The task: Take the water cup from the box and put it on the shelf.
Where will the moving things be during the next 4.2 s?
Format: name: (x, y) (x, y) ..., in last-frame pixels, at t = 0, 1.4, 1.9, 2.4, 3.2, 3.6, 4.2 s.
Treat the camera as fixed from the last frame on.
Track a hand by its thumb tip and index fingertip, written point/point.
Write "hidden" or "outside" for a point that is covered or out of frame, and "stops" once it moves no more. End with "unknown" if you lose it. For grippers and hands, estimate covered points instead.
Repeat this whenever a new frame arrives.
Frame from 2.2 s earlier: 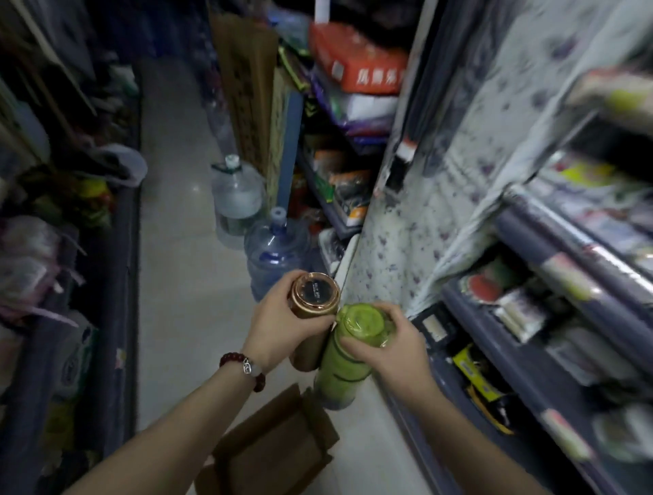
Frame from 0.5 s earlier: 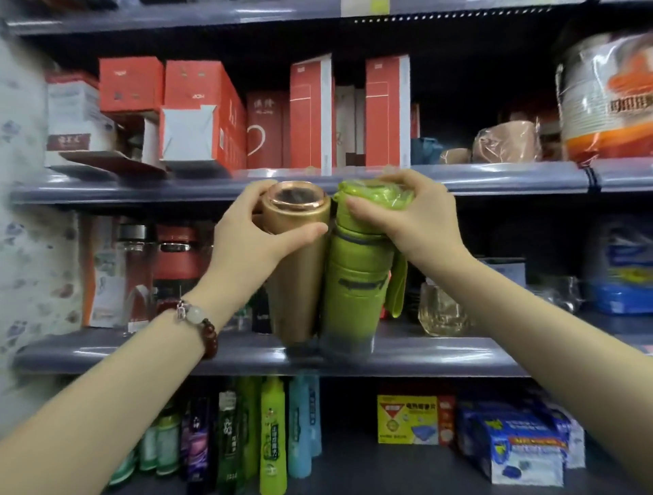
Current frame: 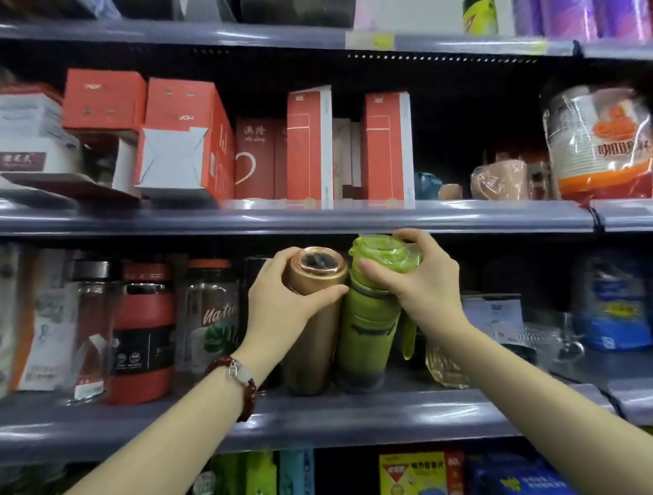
green sport bottle: (369, 312) (355, 316) (366, 316) stops
left hand: (345, 291)/(312, 252) (324, 270)/(292, 261) (330, 285)/(299, 255) (330, 332)/(287, 277) (348, 353)/(303, 310) (342, 352)/(312, 329) (346, 350)/(302, 335)
right hand: (361, 264)/(389, 235) (345, 313)/(371, 291) (348, 348)/(378, 305) (356, 355)/(381, 311) (353, 354)/(366, 316) (359, 355)/(366, 317) (356, 350)/(370, 313)

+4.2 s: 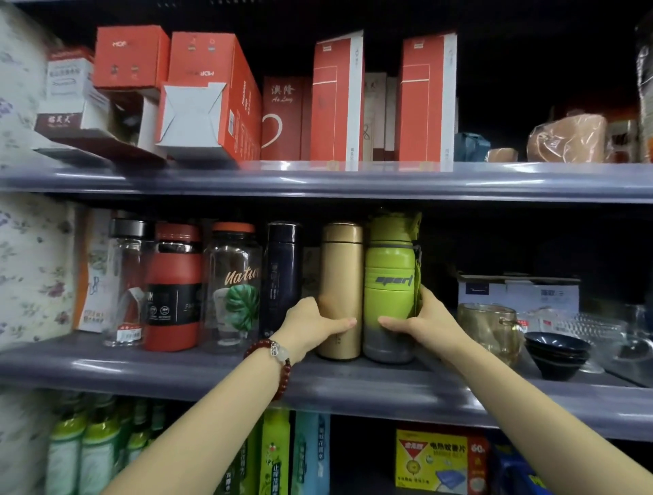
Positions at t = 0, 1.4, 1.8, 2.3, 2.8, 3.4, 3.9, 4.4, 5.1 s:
left hand: (363, 322)/(322, 305) (257, 309)/(222, 292) (252, 323)/(233, 293) (249, 327)/(235, 292) (248, 327)/(233, 293) (247, 325)/(227, 295) (118, 265)/(96, 248) (137, 306)/(131, 288) (121, 320)/(125, 284)
right hand: (374, 323)/(395, 288) (267, 312)/(293, 296) (256, 319)/(296, 299) (264, 318)/(298, 302) (260, 319)/(295, 299) (265, 318)/(302, 298) (162, 311)/(193, 270) (153, 309)/(199, 295) (143, 312)/(188, 293)

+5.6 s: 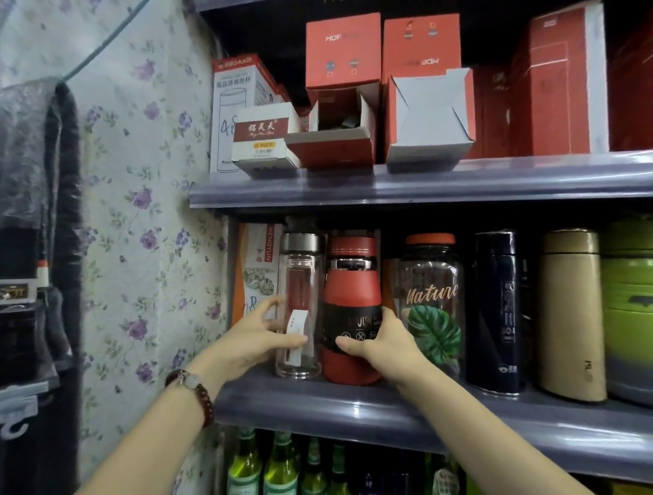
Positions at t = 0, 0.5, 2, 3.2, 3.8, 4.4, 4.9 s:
clear glass bottle with steel lid: (300, 305) (301, 304) (303, 302) (306, 303) (315, 304) (316, 305) (312, 303)
left hand: (309, 347)/(292, 300) (320, 338)/(289, 301) (306, 339)/(287, 297) (300, 338)/(282, 296) (303, 338)/(291, 297) stops
right hand: (333, 340)/(359, 313) (329, 345)/(367, 324) (318, 345)/(370, 319) (322, 349)/(340, 327) (323, 351)/(348, 330) (339, 348)/(359, 339) (346, 347)/(372, 343)

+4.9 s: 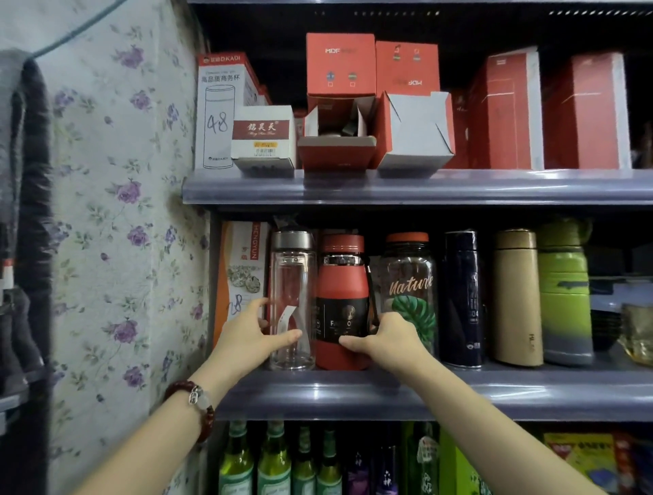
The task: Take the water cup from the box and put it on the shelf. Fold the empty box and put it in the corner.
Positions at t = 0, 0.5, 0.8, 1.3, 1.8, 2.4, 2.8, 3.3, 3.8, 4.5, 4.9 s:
clear glass bottle with steel lid: (292, 300) (266, 297) (266, 297) (266, 297) hidden hidden hidden hidden hidden hidden hidden
left hand: (304, 328)/(275, 292) (321, 339)/(312, 331) (296, 454)/(277, 438) unknown
right hand: (340, 337)/(361, 332) (393, 347)/(391, 332) (365, 418)/(354, 399) unknown

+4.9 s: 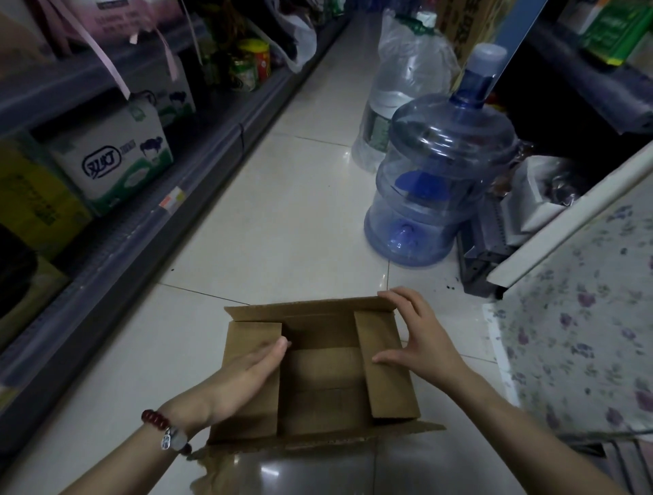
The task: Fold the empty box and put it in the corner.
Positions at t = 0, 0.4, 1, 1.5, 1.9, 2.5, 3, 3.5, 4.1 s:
small brown cardboard box: (319, 376) (332, 406) (288, 450) (266, 493) (219, 468) hidden hidden hidden hidden
left hand: (284, 339)/(296, 335) (284, 360)/(294, 371) (280, 451)/(289, 344) (290, 367)/(268, 313) (287, 357)/(264, 314) (153, 98)/(151, 72) unknown
right hand: (368, 356)/(379, 292) (381, 348)/(375, 337) (381, 340)/(369, 345) (362, 372)/(369, 348) (361, 362)/(366, 341) (410, 152)/(436, 114) unknown

